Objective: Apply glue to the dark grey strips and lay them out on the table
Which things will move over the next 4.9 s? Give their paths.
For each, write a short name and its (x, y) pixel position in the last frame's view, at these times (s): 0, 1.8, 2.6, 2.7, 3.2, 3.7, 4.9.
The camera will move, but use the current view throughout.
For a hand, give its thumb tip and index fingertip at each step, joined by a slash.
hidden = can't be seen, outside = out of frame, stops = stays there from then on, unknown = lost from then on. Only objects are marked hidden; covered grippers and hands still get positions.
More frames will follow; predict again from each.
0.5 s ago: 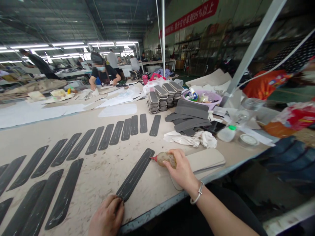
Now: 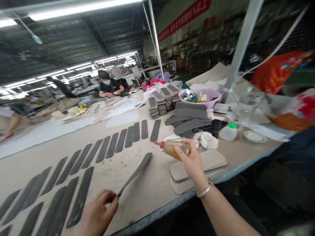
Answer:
glue squeeze bottle with red nozzle: (174, 149) (195, 136) (209, 131) (207, 133) (184, 143) (142, 185) (160, 162)
dark grey strip: (136, 172) (94, 191) stops
dark grey strip: hidden hidden hidden hidden (146, 169) (141, 175) (138, 177)
left hand: (117, 198)/(116, 201) (149, 153)/(149, 154) (180, 132)/(179, 133) (178, 131)/(177, 132) (129, 189)/(127, 193) (120, 204)/(124, 199) (121, 203)/(124, 201)
right hand: (177, 148)/(182, 143) (204, 136)/(206, 135) (221, 131)/(222, 131) (218, 132)/(220, 132) (189, 142)/(193, 139) (146, 188)/(146, 179) (162, 164)/(162, 158)

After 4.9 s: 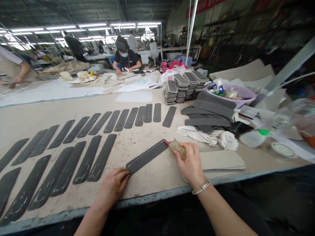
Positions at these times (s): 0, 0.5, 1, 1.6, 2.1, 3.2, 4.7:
glue squeeze bottle with red nozzle: (177, 148) (150, 170) (161, 169) (159, 167) (180, 147) (195, 142) (247, 132)
dark grey strip: (147, 156) (149, 154) (149, 155) (147, 155) (147, 155) (142, 134) (141, 130)
left hand: (129, 175)/(130, 174) (129, 175)/(130, 176) (129, 175)/(130, 175) (129, 175)/(130, 175) (129, 174)/(130, 174) (124, 139)/(124, 141) (198, 121)/(195, 122)
right hand: (179, 151)/(181, 144) (153, 173)/(154, 165) (163, 173)/(163, 165) (162, 170)/(163, 163) (182, 148)/(185, 142) (196, 143)/(203, 138) (264, 134)/(261, 134)

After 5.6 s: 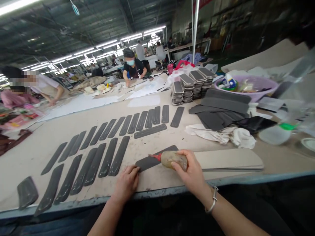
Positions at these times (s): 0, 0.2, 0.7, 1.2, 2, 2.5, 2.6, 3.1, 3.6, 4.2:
glue squeeze bottle with red nozzle: (172, 160) (161, 165) (151, 168) (176, 153) (153, 167) (164, 166) (172, 159) (165, 160) (181, 145) (183, 148)
right hand: (175, 162)/(179, 154) (164, 168)/(165, 161) (154, 172)/(152, 164) (178, 155)/(179, 149) (155, 170)/(155, 163) (167, 170)/(166, 162) (175, 162)/(175, 155) (167, 163)/(168, 156) (183, 146)/(185, 141) (184, 150)/(186, 144)

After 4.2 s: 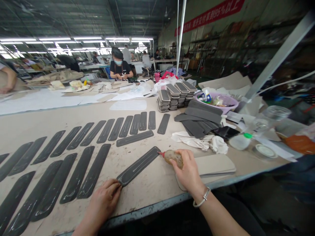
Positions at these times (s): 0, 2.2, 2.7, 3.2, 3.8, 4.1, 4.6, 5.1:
glue squeeze bottle with red nozzle: (172, 157) (232, 134) (207, 141) (164, 167) (144, 180) (141, 183) (154, 167) (167, 154)
dark grey strip: (139, 166) (138, 146) stops
dark grey strip: hidden hidden (161, 145) (138, 167) stops
right hand: (173, 159)/(175, 153) (237, 137)/(238, 136) (213, 143)/(215, 139) (168, 168)/(172, 158) (147, 185)/(148, 175) (144, 188)/(143, 178) (156, 170)/(158, 164) (168, 156)/(170, 150)

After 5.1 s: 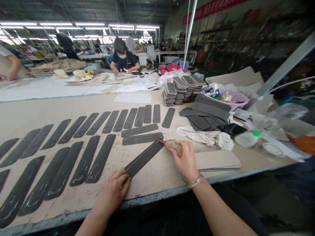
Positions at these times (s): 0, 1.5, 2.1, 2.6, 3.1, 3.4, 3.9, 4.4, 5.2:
glue squeeze bottle with red nozzle: (173, 147) (177, 149) (166, 158) (177, 146) (185, 146) (186, 142) (177, 140) (182, 139) (221, 136)
dark grey strip: (144, 158) (144, 157) (145, 157) (144, 158) (144, 157) (143, 157) (136, 161) (144, 151) (141, 150)
left hand: (130, 179)/(130, 178) (129, 177)/(129, 179) (128, 177)/(129, 180) (128, 176)/(128, 180) (126, 175)/(126, 177) (123, 176)/(124, 175) (111, 181)/(114, 178) (120, 160)/(121, 163) (145, 141)/(144, 140)
right hand: (174, 149)/(176, 143) (179, 151)/(181, 145) (168, 160)/(169, 154) (178, 147)/(181, 142) (186, 146)/(190, 140) (187, 142)/(192, 137) (178, 142)/(181, 136) (184, 139)/(189, 134) (231, 138)/(230, 136)

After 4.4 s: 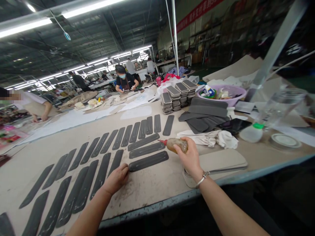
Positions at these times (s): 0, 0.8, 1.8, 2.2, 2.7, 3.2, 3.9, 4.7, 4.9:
glue squeeze bottle with red nozzle: (176, 145) (205, 138) (239, 130) (231, 131) (176, 161) (147, 190) (158, 180) (161, 178) (145, 196)
dark grey strip: hidden hidden hidden (190, 137) (147, 178) (145, 179) stops
left hand: (127, 172)/(129, 174) (146, 152)/(146, 150) unknown
right hand: (177, 145)/(181, 139) (212, 139)/(215, 136) (256, 129)/(254, 131) (245, 130)/(244, 131) (179, 161)/(183, 152) (151, 193)/(151, 183) (162, 184)/(159, 176) (163, 182)/(164, 173) (149, 199)/(148, 189)

